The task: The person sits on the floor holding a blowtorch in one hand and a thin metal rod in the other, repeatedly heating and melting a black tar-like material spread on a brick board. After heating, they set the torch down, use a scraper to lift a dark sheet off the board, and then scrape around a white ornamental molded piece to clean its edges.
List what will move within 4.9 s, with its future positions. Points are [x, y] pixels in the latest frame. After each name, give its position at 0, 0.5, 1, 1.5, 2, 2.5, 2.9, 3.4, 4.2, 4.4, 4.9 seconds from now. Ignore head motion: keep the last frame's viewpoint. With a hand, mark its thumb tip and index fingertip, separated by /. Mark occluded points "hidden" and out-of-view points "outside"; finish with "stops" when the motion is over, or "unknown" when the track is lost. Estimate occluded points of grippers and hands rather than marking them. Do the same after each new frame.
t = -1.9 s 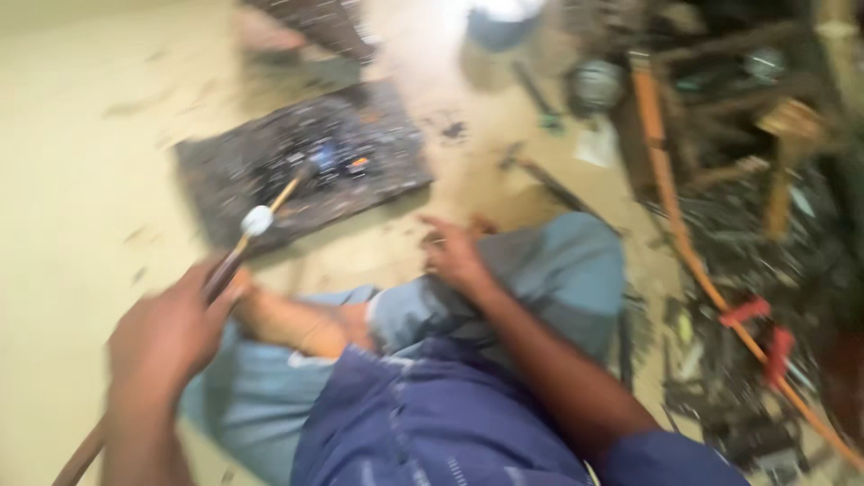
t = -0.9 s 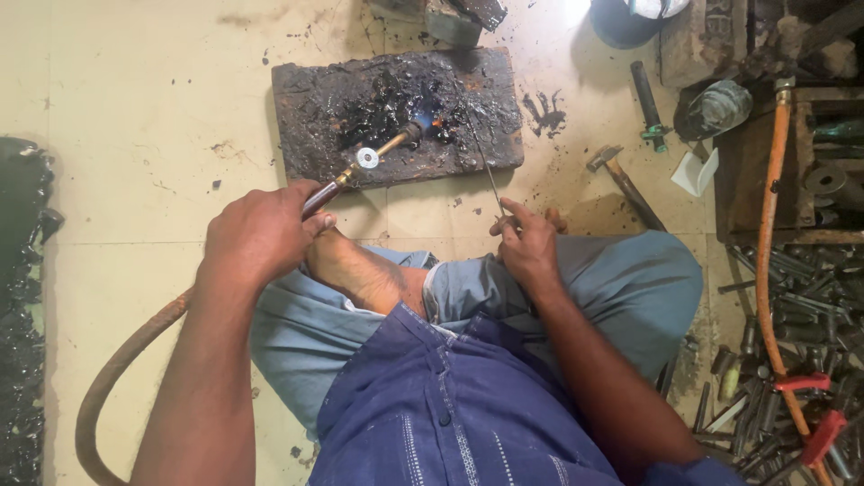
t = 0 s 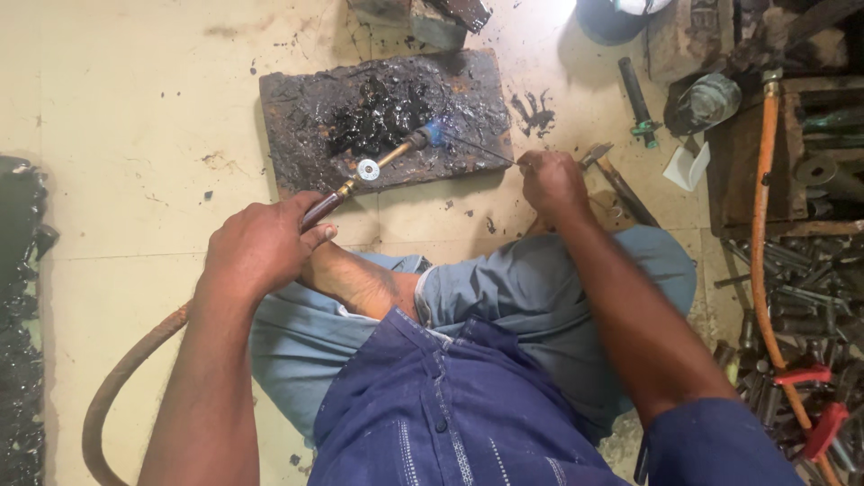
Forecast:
brass blowtorch with hose: [366, 171] [329, 162] [352, 171] [363, 175] [374, 181] [348, 164] [348, 152] [348, 157] [353, 173] [357, 184] [356, 201]
thin metal rod: [494, 154] [471, 152] [479, 151] [495, 147] [497, 149] [492, 147] [495, 141] [484, 135] [485, 135] [490, 142] [491, 153]
left hand: [332, 231]/[319, 205] [304, 224]/[287, 201] [325, 232]/[308, 206] [332, 235]/[322, 211] [341, 241]/[328, 214] [325, 230]/[303, 200] [328, 219]/[307, 191] [329, 224]/[307, 194] [330, 238]/[310, 207] [327, 246]/[316, 222] [325, 264]/[311, 235]
right hand: [527, 170]/[518, 163] [496, 163]/[490, 163] [499, 164]/[493, 164] [515, 166]/[514, 161] [525, 173]/[525, 161] [519, 167]/[517, 156] [519, 162]/[518, 153] [507, 157]/[506, 147] [510, 158]/[510, 148] [519, 165]/[519, 156] [520, 173]/[517, 164]

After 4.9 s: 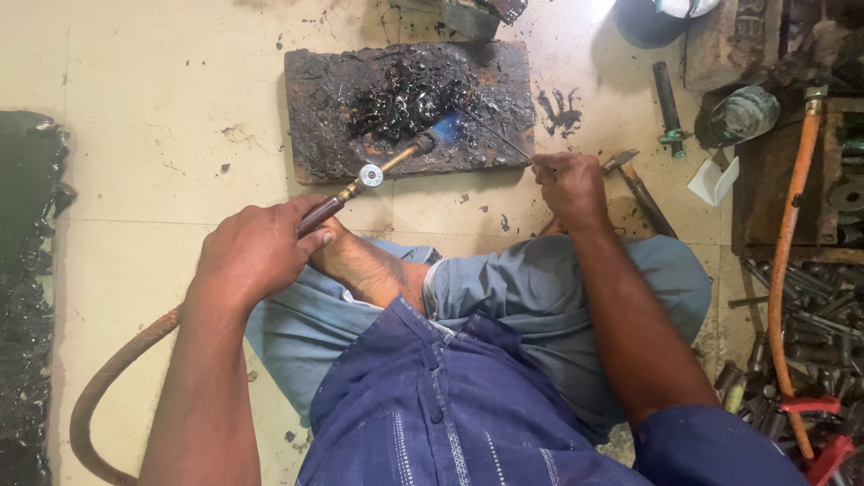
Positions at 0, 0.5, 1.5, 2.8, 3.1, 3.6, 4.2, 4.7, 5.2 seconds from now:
brass blowtorch with hose: [369, 177] [369, 176] [354, 147] [348, 165] [367, 170] [373, 179] [374, 184] [305, 171] [279, 169]
thin metal rod: [510, 143] [516, 152] [497, 126] [498, 134] [514, 141] [513, 149] [515, 156] [509, 156] [497, 152]
left hand: [331, 237]/[320, 208] [330, 238]/[321, 208] [323, 212]/[308, 184] [318, 230]/[307, 202] [331, 232]/[321, 206] [331, 238]/[322, 210] [327, 243]/[323, 210] [266, 236]/[254, 207] [235, 238]/[225, 214]
right hand: [537, 167]/[535, 157] [560, 175]/[555, 165] [514, 138]/[509, 127] [527, 157]/[518, 146] [546, 161]/[537, 150] [544, 172]/[540, 160] [555, 187]/[544, 172] [552, 184]/[539, 171] [538, 177]/[524, 165]

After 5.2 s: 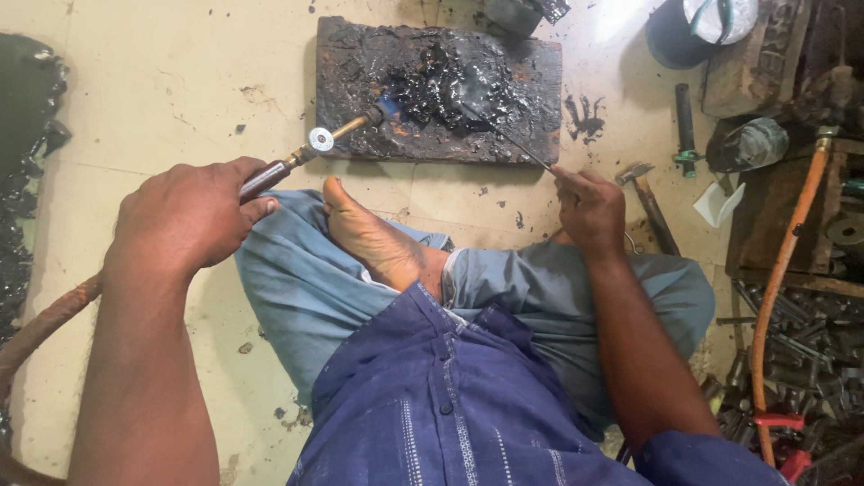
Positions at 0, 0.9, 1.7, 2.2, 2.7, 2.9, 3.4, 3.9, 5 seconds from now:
brass blowtorch with hose: [319, 140] [315, 139] [318, 130] [311, 132] [310, 130] [310, 128] [324, 133] [330, 126] [333, 110]
thin metal rod: [527, 151] [445, 147] [445, 137] [426, 141] [451, 115] [451, 113] [453, 131] [469, 118] [450, 118]
left hand: [268, 205]/[257, 180] [265, 203]/[258, 176] [275, 196]/[265, 170] [270, 197]/[261, 170] [271, 196]/[260, 172] [273, 196]/[261, 173] [285, 196]/[274, 171] [291, 191]/[280, 162] [300, 176]/[288, 145]
right hand: [564, 181]/[552, 168] [477, 184]/[468, 162] [474, 174]/[466, 156] [453, 172]/[445, 156] [475, 145]/[466, 129] [479, 147]/[471, 132] [478, 163]/[471, 145] [486, 159]/[478, 135] [471, 175]/[466, 142]

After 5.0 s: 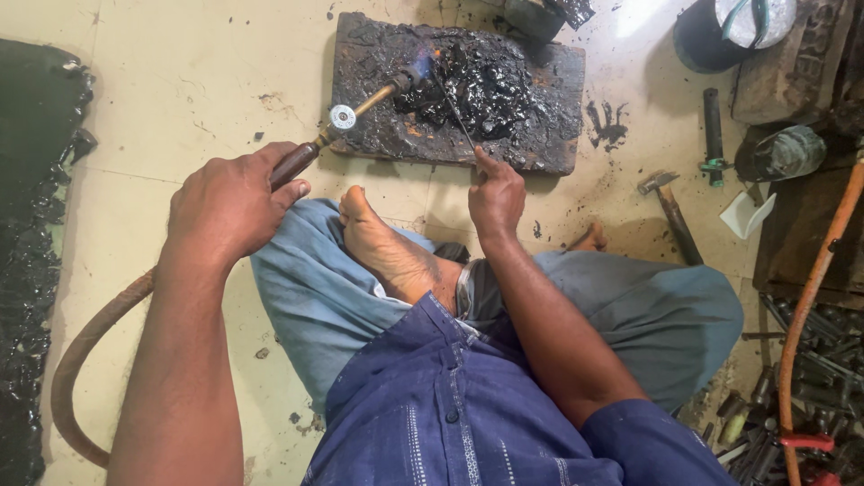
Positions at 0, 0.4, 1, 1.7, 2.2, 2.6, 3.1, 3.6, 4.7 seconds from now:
brass blowtorch with hose: [340, 119] [343, 121] [368, 108] [399, 98] [407, 117] [405, 106] [402, 105] [407, 110] [390, 112]
thin metal rod: [462, 123] [468, 126] [514, 128] [528, 125] [519, 130] [510, 122] [514, 127] [513, 122] [514, 136]
left hand: [306, 186]/[295, 154] [309, 188]/[296, 156] [333, 176]/[321, 143] [361, 163]/[346, 129] [364, 179]/[353, 149] [365, 172]/[353, 136] [364, 170]/[351, 134] [368, 175]/[356, 140] [352, 179]/[341, 143]
right hand: [482, 181]/[478, 147] [491, 172]/[485, 147] [533, 172]/[528, 149] [552, 154]/[543, 137] [541, 163]/[535, 142] [538, 158]/[530, 140] [531, 157]/[526, 143] [532, 154]/[526, 144] [534, 172]/[525, 155]

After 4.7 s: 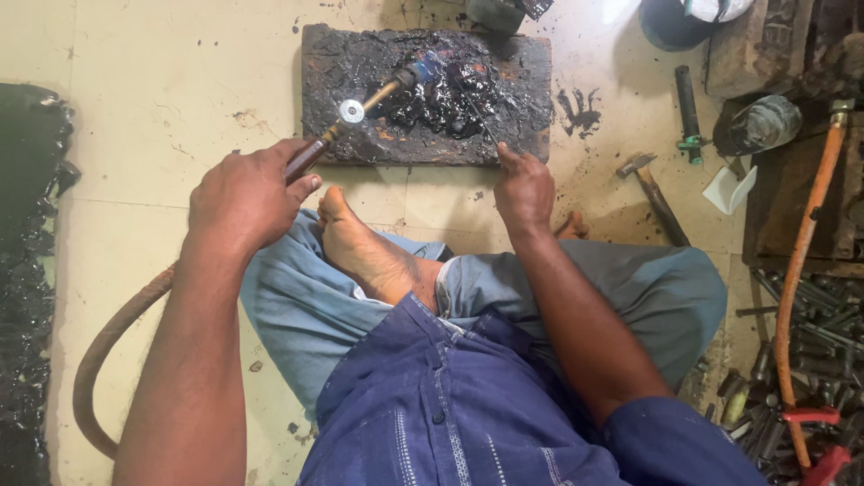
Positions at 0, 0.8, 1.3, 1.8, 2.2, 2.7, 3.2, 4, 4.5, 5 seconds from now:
brass blowtorch with hose: [350, 112] [357, 114] [351, 116] [356, 122] [334, 111] [384, 166] [382, 170] [316, 156] [357, 178] [356, 175]
thin metal rod: [486, 127] [493, 120] [489, 114] [490, 115] [484, 115] [524, 166] [521, 160] [465, 153] [475, 160] [489, 160]
left hand: [317, 182]/[305, 147] [325, 182]/[312, 147] [319, 183]/[304, 148] [321, 190]/[311, 154] [308, 180]/[289, 148] [338, 225]/[333, 194] [339, 230]/[330, 197] [282, 226]/[267, 194] [316, 238]/[309, 207] [316, 235]/[306, 207]
right hand: [509, 161]/[499, 146] [512, 150]/[506, 135] [511, 146]/[505, 129] [512, 143]/[504, 126] [508, 145]/[501, 132] [566, 198]/[558, 186] [560, 182]/[547, 168] [507, 181]/[495, 166] [507, 181]/[501, 171] [518, 176]/[515, 171]

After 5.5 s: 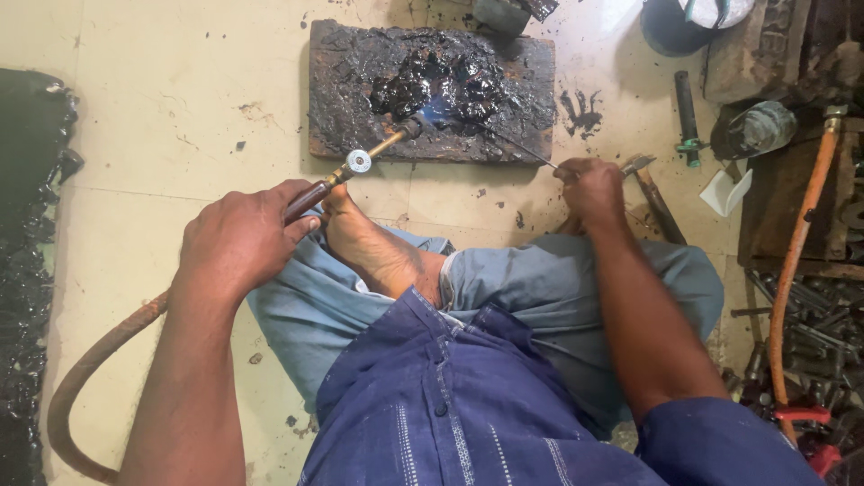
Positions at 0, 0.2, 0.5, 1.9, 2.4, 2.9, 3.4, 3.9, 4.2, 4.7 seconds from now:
brass blowtorch with hose: [356, 162] [389, 171] [390, 166] [377, 160] [413, 167] [377, 148] [311, 150] [315, 152] [327, 148] [319, 142]
thin metal rod: [529, 153] [541, 154] [553, 155] [544, 149] [581, 152] [560, 155] [552, 152] [471, 155] [462, 152] [431, 138]
left hand: [314, 224]/[307, 193] [339, 227]/[335, 187] [342, 224]/[337, 189] [334, 222]/[328, 189] [362, 223]/[356, 188] [333, 209]/[326, 182] [267, 215]/[258, 187] [271, 217]/[263, 186] [284, 214]/[275, 182] [277, 207]/[268, 180]
right hand: [556, 170]/[557, 168] [568, 175]/[568, 170] [585, 178]/[587, 173] [576, 167]/[568, 165] [610, 175]/[611, 171] [589, 179]/[589, 175] [579, 180]/[576, 174] [503, 179]/[496, 175] [491, 178]/[484, 164] [446, 172]/[444, 152]

